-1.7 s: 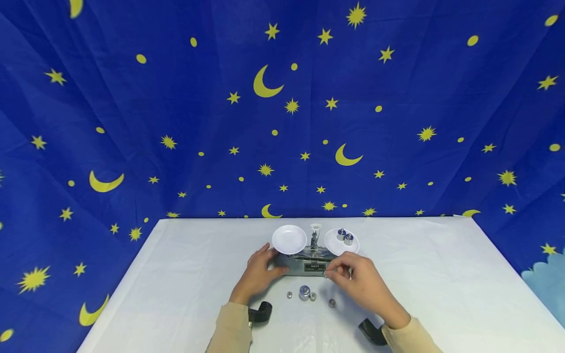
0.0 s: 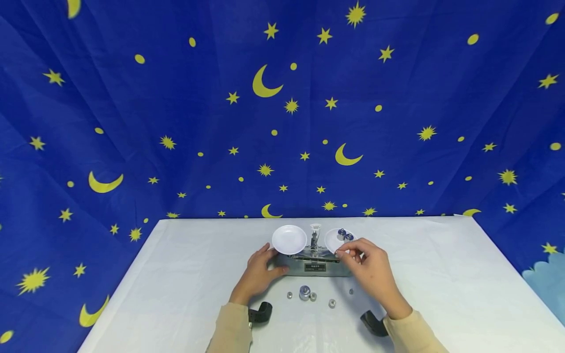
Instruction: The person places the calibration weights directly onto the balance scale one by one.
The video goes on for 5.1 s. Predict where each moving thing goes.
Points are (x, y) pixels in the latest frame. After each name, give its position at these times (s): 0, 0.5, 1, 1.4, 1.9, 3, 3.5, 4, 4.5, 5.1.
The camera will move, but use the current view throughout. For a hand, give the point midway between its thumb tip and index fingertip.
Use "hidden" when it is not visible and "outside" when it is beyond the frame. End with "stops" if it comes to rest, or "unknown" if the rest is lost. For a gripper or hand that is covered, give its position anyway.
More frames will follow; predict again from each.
small silver calibration weight: (337, 256) (340, 251) (339, 245) (337, 243) (336, 240) stops
right hand: (337, 254) (340, 250) (339, 245) (337, 242) (335, 239) (335, 237) (336, 236) (339, 235) (340, 248) (336, 274)

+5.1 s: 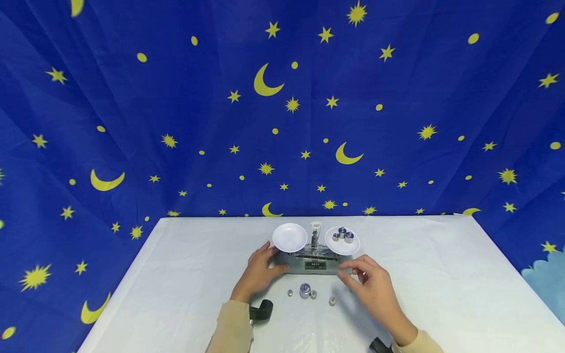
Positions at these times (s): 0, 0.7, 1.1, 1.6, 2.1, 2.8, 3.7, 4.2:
right hand: (337, 272) (334, 291) (330, 298) (329, 297) (328, 300) stops

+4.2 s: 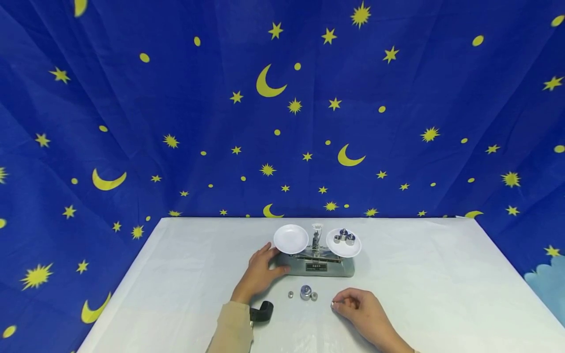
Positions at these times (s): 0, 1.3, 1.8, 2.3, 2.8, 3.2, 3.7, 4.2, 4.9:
small silver calibration weight: (333, 304) (334, 302) (339, 294) (343, 286) (346, 275) (347, 266) (348, 260) (345, 254) (345, 249)
right hand: (331, 306) (333, 302) (338, 295) (341, 286) (344, 275) (345, 267) (346, 261) (344, 255) (346, 250)

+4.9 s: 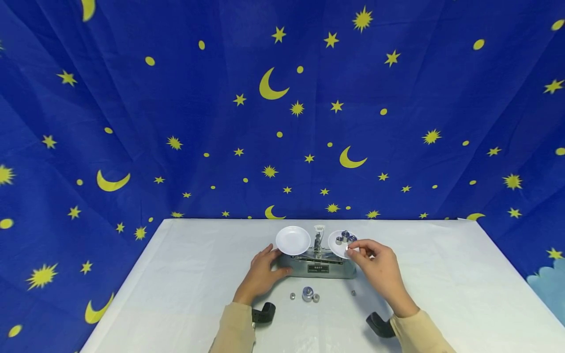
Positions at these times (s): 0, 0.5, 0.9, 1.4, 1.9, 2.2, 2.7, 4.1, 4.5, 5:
right hand: (348, 251) (347, 250) (348, 249) (347, 247) (348, 245) (345, 247) (332, 254) (311, 276) (307, 282) (303, 287)

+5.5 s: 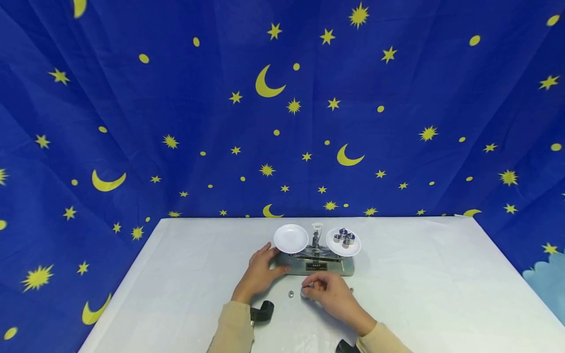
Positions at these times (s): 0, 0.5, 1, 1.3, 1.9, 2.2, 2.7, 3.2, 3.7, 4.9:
large silver calibration weight: (305, 291) (306, 291) (306, 291) (306, 292) (305, 290) (305, 288) (305, 283) (301, 276) (300, 269) (295, 251)
right hand: (300, 290) (300, 291) (301, 291) (301, 290) (301, 290) (301, 288) (300, 282) (297, 277) (296, 269) (291, 250)

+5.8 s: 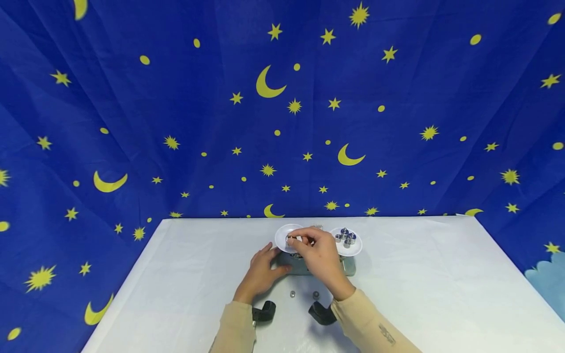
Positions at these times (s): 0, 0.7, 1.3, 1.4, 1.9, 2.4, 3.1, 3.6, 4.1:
right hand: (286, 240) (283, 234) (280, 233) (281, 232) (281, 233) (282, 233) (282, 235) (291, 241) (299, 253)

